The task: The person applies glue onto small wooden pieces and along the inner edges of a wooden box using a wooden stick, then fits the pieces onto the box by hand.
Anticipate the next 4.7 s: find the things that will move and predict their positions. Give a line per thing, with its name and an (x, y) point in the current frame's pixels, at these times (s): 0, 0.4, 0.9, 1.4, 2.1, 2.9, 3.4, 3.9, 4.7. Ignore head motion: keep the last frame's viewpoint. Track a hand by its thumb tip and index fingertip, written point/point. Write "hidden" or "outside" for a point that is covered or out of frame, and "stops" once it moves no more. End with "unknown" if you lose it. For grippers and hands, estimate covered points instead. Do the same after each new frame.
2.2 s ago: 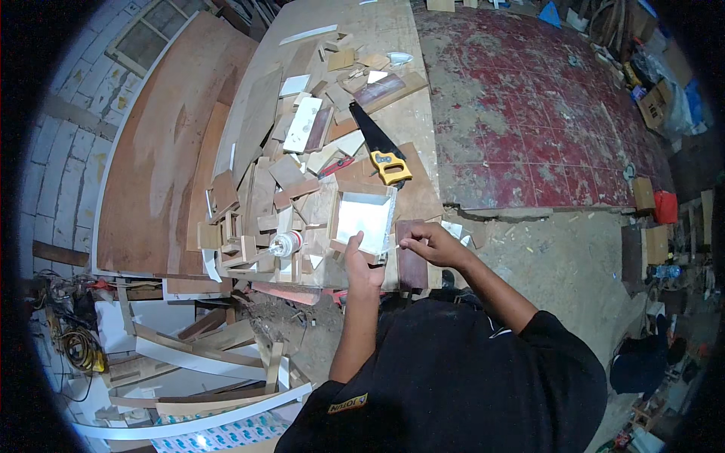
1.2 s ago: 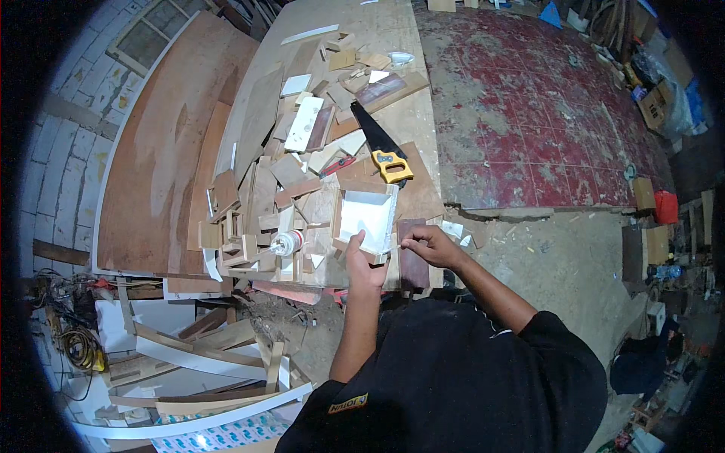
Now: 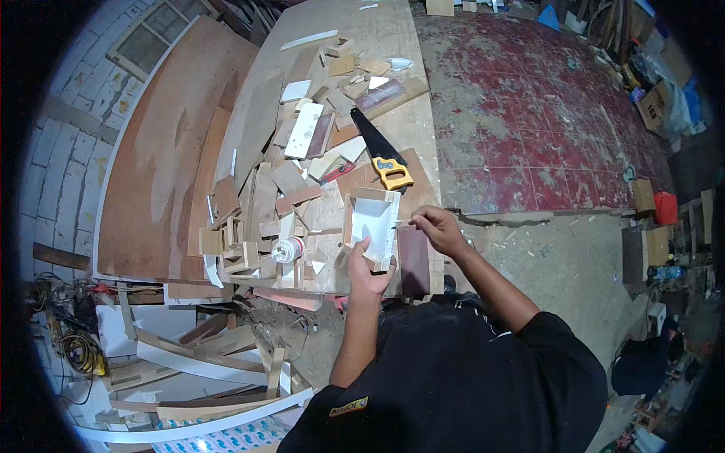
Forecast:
small wooden box with white base: (370, 225) (370, 224) (372, 224) (371, 223) (375, 224) (376, 227) (376, 227) (374, 225) (332, 250)
thin wooden glue stick: (403, 224) (395, 246) (399, 228) (394, 246) (405, 207) (413, 201) (411, 205) (404, 209) (355, 258)
left hand: (367, 237)/(372, 234) (366, 235)/(372, 232) (368, 235)/(374, 232) (366, 234)/(371, 231) (369, 237)/(376, 232) (372, 239)/(377, 234) (371, 238)/(377, 234) (369, 237)/(374, 232) (327, 262)/(333, 258)
right hand: (413, 222)/(412, 226) (408, 241)/(406, 243) (412, 226)/(410, 229) (407, 239)/(405, 240) (416, 208)/(414, 211) (424, 203)/(423, 205) (425, 204)/(422, 209) (415, 210)/(414, 215) (362, 256)/(365, 266)

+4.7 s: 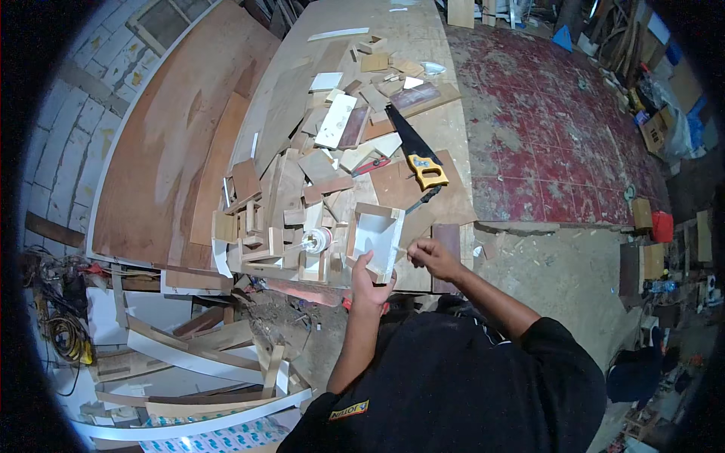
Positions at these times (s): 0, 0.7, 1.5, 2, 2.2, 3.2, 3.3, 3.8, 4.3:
small wooden box with white base: (375, 240) (314, 308) (312, 306) (328, 299) (334, 297) (380, 236) (386, 231) (393, 223) (392, 222)
thin wooden glue stick: (402, 249) (366, 269) (397, 243) hidden hidden hidden hidden hidden hidden
short wooden side strip: (373, 249) (373, 249) (373, 249) (379, 246) (372, 247) (421, 245) (425, 244) (431, 236) (424, 235)
left hand: (370, 252)/(374, 248) (312, 318)/(318, 311) (310, 315)/(314, 311) (326, 309)/(332, 306) (332, 307)/(336, 304) (381, 247)/(381, 244) (386, 241)/(384, 238) (392, 235)/(378, 232) (391, 234)/(376, 233)
right hand: (411, 247)/(411, 258) (370, 270)/(373, 272) (394, 245)/(402, 239) (382, 245)/(400, 229) (374, 246)/(388, 227) (421, 253)/(426, 232) (425, 252)/(431, 232) (428, 245)/(432, 225) (422, 243)/(426, 223)

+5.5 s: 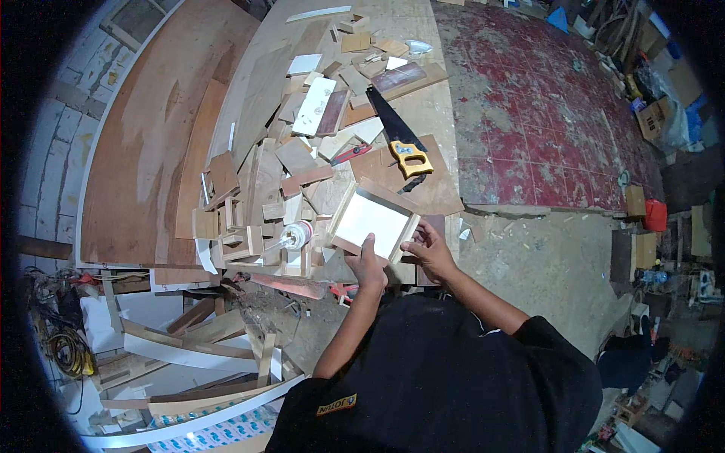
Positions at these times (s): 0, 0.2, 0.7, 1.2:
left hand: (372, 236)/(358, 229) (370, 237)/(358, 231) (368, 238)/(359, 229) (372, 236)/(382, 227)

